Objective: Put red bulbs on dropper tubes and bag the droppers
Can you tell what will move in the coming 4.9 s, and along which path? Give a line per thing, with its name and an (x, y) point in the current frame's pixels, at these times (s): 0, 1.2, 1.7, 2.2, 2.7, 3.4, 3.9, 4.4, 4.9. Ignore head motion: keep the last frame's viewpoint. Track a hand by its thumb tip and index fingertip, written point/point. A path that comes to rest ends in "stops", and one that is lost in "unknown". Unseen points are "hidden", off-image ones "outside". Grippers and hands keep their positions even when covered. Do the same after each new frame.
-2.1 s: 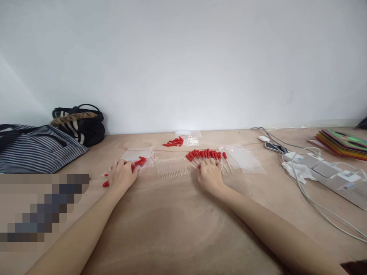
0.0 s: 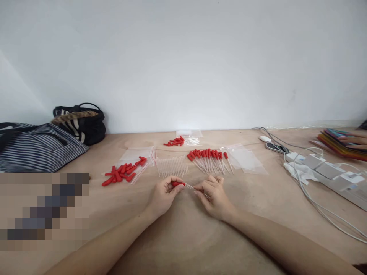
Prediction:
red rubber bulb: (178, 184) (180, 189) (179, 189) (178, 191) (180, 191) (191, 157) (189, 158) hidden hidden
clear dropper tube: (192, 188) (192, 189) (192, 189) (192, 191) (192, 191) (197, 164) hidden hidden hidden
red rubber bulb: (142, 158) (142, 158) (142, 158) (142, 158) (142, 158) (142, 158) (142, 158) (144, 157) (179, 191)
left hand: (183, 186)/(182, 184) (188, 192)/(185, 188) (187, 192)/(185, 189) (188, 196)/(187, 188) (186, 194)/(187, 191) (144, 169)/(140, 166) (144, 160)/(139, 160) (142, 158)/(145, 160) (177, 193)/(177, 192)
right hand: (197, 191)/(196, 193) (200, 190)/(194, 191) (198, 191)/(194, 193) (195, 191)/(191, 193) (196, 190)/(193, 192) (198, 163)/(199, 168) (191, 163)/(193, 165) (186, 163)/(190, 165) (186, 162)/(188, 163)

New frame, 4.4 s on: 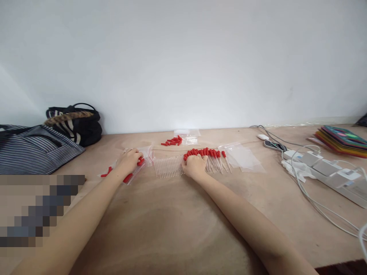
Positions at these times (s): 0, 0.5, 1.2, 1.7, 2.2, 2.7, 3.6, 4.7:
red rubber bulb: (140, 158) (175, 192) (173, 187) (175, 185) (174, 186) (176, 190) (176, 191) hidden
clear dropper tube: hidden hidden (195, 186) (195, 184) (188, 187) (188, 191) (189, 190) hidden
left hand: (139, 158)/(143, 161) (174, 193)/(174, 193) (177, 188)/(179, 190) (179, 187)/(181, 188) (180, 187)/(181, 185) (182, 193)/(183, 190) (182, 193)/(182, 191) (140, 172)/(136, 168)
right hand: (184, 163)/(188, 165) (184, 162)/(186, 163) (204, 186)/(205, 190) (199, 184)/(199, 186) (195, 190)/(189, 189) (200, 192)/(188, 190) (194, 190)/(191, 192) (204, 158)/(204, 162)

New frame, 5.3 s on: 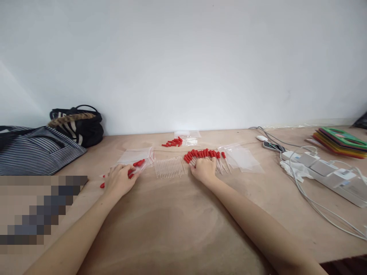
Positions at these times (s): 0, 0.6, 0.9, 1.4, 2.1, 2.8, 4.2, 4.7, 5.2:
red rubber bulb: (142, 162) (142, 162) (141, 162) (171, 183) (177, 186) (177, 185) (177, 192) (177, 188) (195, 155)
clear dropper tube: hidden hidden hidden (192, 181) (196, 184) (190, 186) (189, 192) (189, 189) (198, 163)
left hand: (139, 170)/(135, 171) (138, 167)/(135, 165) (144, 162)/(140, 163) (171, 184)/(170, 185) (179, 188)/(179, 188) (180, 187)/(180, 188) (185, 195)/(184, 194) (182, 191)/(183, 188) (140, 170)/(139, 167)
right hand: (193, 166)/(197, 168) (184, 164)/(187, 166) (183, 164)/(187, 166) (199, 184)/(202, 186) (203, 184)/(204, 187) (199, 188)/(193, 189) (202, 192)/(193, 193) (196, 190)/(194, 192) (199, 164)/(196, 165)

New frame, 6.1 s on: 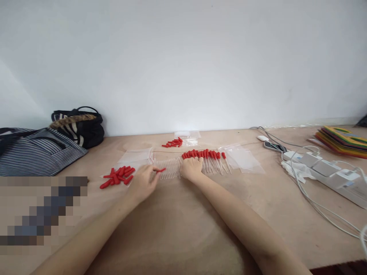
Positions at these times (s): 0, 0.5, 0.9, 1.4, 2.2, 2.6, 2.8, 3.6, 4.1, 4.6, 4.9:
red rubber bulb: (161, 170) (176, 191) (176, 188) (177, 186) (178, 191) (177, 194) (178, 194) (177, 180) (214, 155) hidden hidden
clear dropper tube: hidden (198, 186) (196, 186) (190, 186) (189, 191) (190, 193) (190, 193) (191, 184) (217, 163) hidden hidden
left hand: (159, 172)/(160, 172) (179, 192)/(181, 193) (180, 189)/(180, 190) (181, 188)/(181, 188) (185, 195)/(183, 193) (185, 196)/(184, 195) (184, 197)/(184, 195) (176, 186)/(176, 175) (132, 170)/(131, 170) (132, 171)/(129, 172) (131, 168)/(129, 172)
right hand: (184, 166)/(186, 166) (207, 187)/(211, 190) (200, 186)/(203, 187) (197, 188)/(193, 189) (198, 192)/(191, 192) (201, 192)/(192, 194) (198, 193)/(190, 194) (202, 186)/(200, 189) (216, 163)/(214, 168) (204, 165)/(204, 169) (181, 166)/(185, 169)

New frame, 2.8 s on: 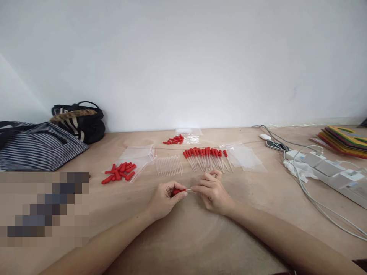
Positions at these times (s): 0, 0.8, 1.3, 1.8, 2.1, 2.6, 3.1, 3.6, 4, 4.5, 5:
red rubber bulb: (179, 191) (178, 178) (216, 153) hidden hidden hidden hidden hidden hidden hidden hidden
clear dropper tube: (191, 190) (192, 181) (218, 161) hidden hidden hidden hidden hidden hidden hidden hidden
red rubber bulb: hidden hidden hidden hidden hidden (168, 185) (178, 190) (181, 187) (180, 184) (179, 186) (180, 191)
clear dropper tube: hidden hidden hidden hidden hidden hidden (199, 188) (196, 186) (193, 183) (191, 188) (192, 192)
left hand: (185, 194)/(185, 192) (177, 184)/(177, 173) (132, 167)/(131, 167) (133, 167)/(130, 169) (132, 164)/(130, 168) (169, 187)/(171, 186) (182, 192)/(184, 192) (184, 189)/(185, 190) (184, 186)/(184, 186) (183, 188)/(183, 186) (185, 194)/(186, 191)
right hand: (199, 190)/(192, 192) (203, 183)/(201, 187) (217, 161)/(215, 166) (205, 163)/(205, 167) (182, 163)/(185, 166) (180, 159)/(185, 163) (209, 188)/(210, 192) (202, 186)/(204, 188) (201, 185)/(197, 185) (197, 192)/(193, 194) (203, 193)/(193, 193)

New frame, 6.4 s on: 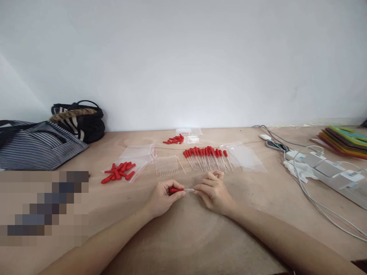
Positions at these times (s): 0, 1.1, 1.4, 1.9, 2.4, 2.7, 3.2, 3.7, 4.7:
red rubber bulb: hidden hidden (137, 169) (176, 185) (182, 186) (181, 185) (180, 189) (180, 192) (175, 188)
clear dropper tube: (182, 165) (182, 165) (184, 163) (188, 158) (194, 186) (192, 188) (192, 191) (192, 192) (187, 190)
left hand: (185, 192)/(184, 191) (134, 171)/(131, 176) (141, 169)/(140, 171) (178, 187)/(180, 188) (184, 189)/(185, 190) (183, 187)/(183, 188) (185, 192)/(186, 190) (186, 195)/(187, 193) (182, 191)/(180, 187)
right hand: (196, 191)/(194, 193) (206, 162)/(207, 165) (182, 164)/(186, 164) (192, 161)/(193, 161) (203, 189)/(196, 188) (199, 192)/(193, 192) (201, 194)/(191, 193) (202, 192)/(187, 190) (192, 191)/(189, 193)

